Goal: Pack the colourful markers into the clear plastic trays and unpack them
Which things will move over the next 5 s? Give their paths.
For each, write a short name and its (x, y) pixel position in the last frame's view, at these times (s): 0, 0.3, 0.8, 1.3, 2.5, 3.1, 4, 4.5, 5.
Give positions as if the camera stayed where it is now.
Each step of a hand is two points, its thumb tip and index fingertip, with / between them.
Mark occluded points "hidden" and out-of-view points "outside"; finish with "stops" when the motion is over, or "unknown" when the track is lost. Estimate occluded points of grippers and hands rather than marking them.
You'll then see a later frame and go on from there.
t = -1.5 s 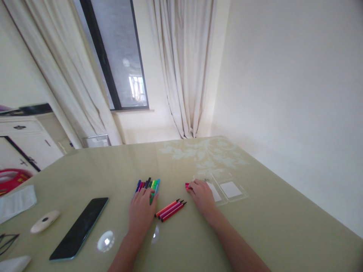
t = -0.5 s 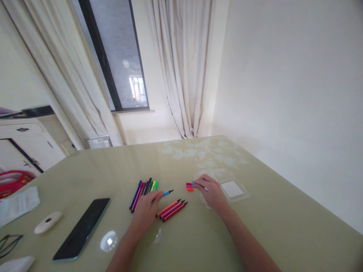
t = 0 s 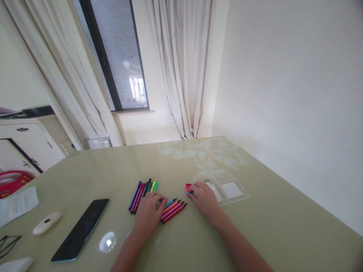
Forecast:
bright green marker: (156, 187) (156, 191) (173, 197) (164, 192) (162, 207) stops
yellow-green marker: (153, 187) (153, 187) (153, 187) (153, 187) (150, 192) (171, 196) (160, 202) (158, 204) (158, 204)
dark green marker: (150, 187) (150, 187) (150, 187) (150, 187) (150, 187) (150, 187) (150, 187) (148, 191) (160, 190)
bright green marker cap: hidden hidden hidden (198, 179) (188, 194) (188, 192) stops
left hand: (165, 198)/(165, 202) (153, 196)/(152, 198) (171, 198)/(174, 198) (162, 194)/(166, 195) (152, 195)/(149, 198) (169, 198)/(170, 198) (154, 202)/(155, 205) (148, 196)/(145, 198) (157, 194)/(158, 195)
right hand: (190, 193)/(189, 193) (189, 191)/(188, 190) (182, 195)/(177, 192) (198, 181)/(192, 179) (190, 191)/(189, 195) (180, 197)/(179, 195) (191, 196)/(189, 199) (191, 191)/(189, 193) (184, 191)/(180, 183)

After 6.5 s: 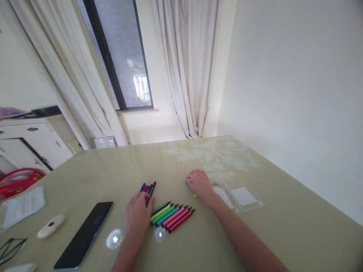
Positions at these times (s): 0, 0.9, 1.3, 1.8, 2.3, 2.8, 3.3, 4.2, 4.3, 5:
black marker: (151, 191) (169, 197) (156, 198) (158, 208) stops
dark purple marker: (151, 188) (151, 188) (151, 188) (149, 192) (152, 196) (164, 196) (153, 204) (153, 207) stops
brown marker: (147, 188) (147, 188) (147, 188) (147, 188) (147, 188) (147, 188) (147, 188) (159, 194) (165, 195) (150, 204)
black marker cap: hidden hidden (191, 175) (187, 183) hidden hidden hidden hidden hidden hidden
left hand: (150, 197)/(149, 200) (166, 197)/(168, 200) (154, 195)/(156, 196) (149, 197)/(149, 199) (148, 198)/(149, 199) (161, 196)/(163, 201) (152, 198)/(152, 201) (156, 194)/(158, 193) (161, 197)/(163, 195) (149, 197)/(148, 202)
right hand: (187, 180)/(187, 181) (173, 194)/(172, 196) (191, 175)/(189, 178) (189, 184)/(188, 185) (171, 192)/(170, 184) (172, 190)/(170, 191) (188, 185)/(185, 185) (168, 193)/(165, 184) (167, 195)/(165, 194) (188, 190)/(186, 191)

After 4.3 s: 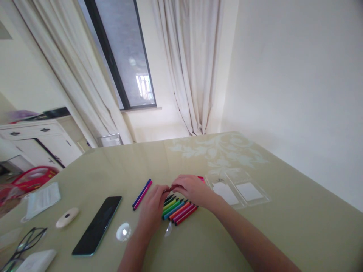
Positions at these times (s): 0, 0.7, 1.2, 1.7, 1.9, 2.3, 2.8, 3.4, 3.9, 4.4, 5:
brown marker: (171, 189) (156, 198) (155, 203) stops
magenta marker: (143, 195) (143, 195) (147, 191) (172, 185) (172, 189) (163, 190) (137, 213) stops
dark blue marker: (141, 193) (141, 193) (141, 193) (141, 193) (141, 193) (141, 193) (147, 187) (157, 184) (151, 188) (148, 194) (138, 206)
magenta marker cap: hidden hidden hidden hidden hidden (185, 183) (192, 186) stops
dark blue marker cap: hidden hidden hidden hidden hidden hidden hidden hidden (188, 171) (185, 177) (188, 179)
left hand: (167, 192)/(169, 190) (155, 192)/(154, 197) (144, 193)/(143, 195) (168, 190)/(171, 186) (171, 192)/(172, 192) (162, 189)/(166, 190) (147, 189)/(145, 196) (152, 187)/(154, 187) (149, 186)/(150, 196) (145, 192)/(143, 197) (159, 188)/(158, 191)
right hand: (173, 190)/(171, 189) (193, 185)/(191, 186) (193, 186)/(192, 185) (176, 185)/(174, 182) (176, 188)/(173, 191) (183, 181)/(182, 185) (193, 188)/(192, 188) (177, 185)/(174, 175) (186, 173)/(182, 174) (187, 178)/(181, 179) (210, 173)/(206, 173)

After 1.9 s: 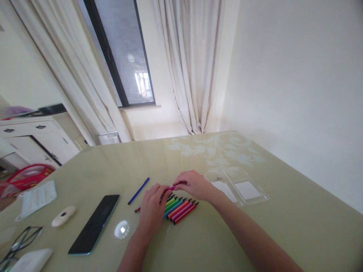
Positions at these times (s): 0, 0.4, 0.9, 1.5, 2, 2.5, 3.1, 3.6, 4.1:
magenta marker: (171, 188) (161, 189) (134, 212) stops
dark blue marker: (139, 191) (139, 191) (144, 186) (155, 183) (149, 186) (146, 193) (136, 205) stops
clear plastic tray: (224, 190) (224, 190) (224, 190) (224, 190) (224, 190) (224, 190) (224, 190) (221, 191) (213, 189)
magenta marker cap: hidden (184, 181) (190, 184) stops
dark blue marker cap: hidden hidden hidden hidden (187, 170) (183, 176) (187, 178) stops
left hand: (169, 191)/(170, 191) (161, 188)/(164, 189) (145, 188)/(143, 195) (150, 185)/(152, 186) (147, 185)/(148, 194) (143, 191)/(140, 196) (157, 186)/(156, 190) (191, 210)/(186, 209) (191, 212)/(188, 212)
right hand: (174, 187)/(172, 190) (182, 180)/(180, 183) (191, 186)/(190, 186) (175, 184)/(173, 173) (184, 172)/(181, 172) (186, 177)/(180, 177) (208, 172)/(204, 172) (224, 183)/(224, 182) (219, 185)/(216, 183)

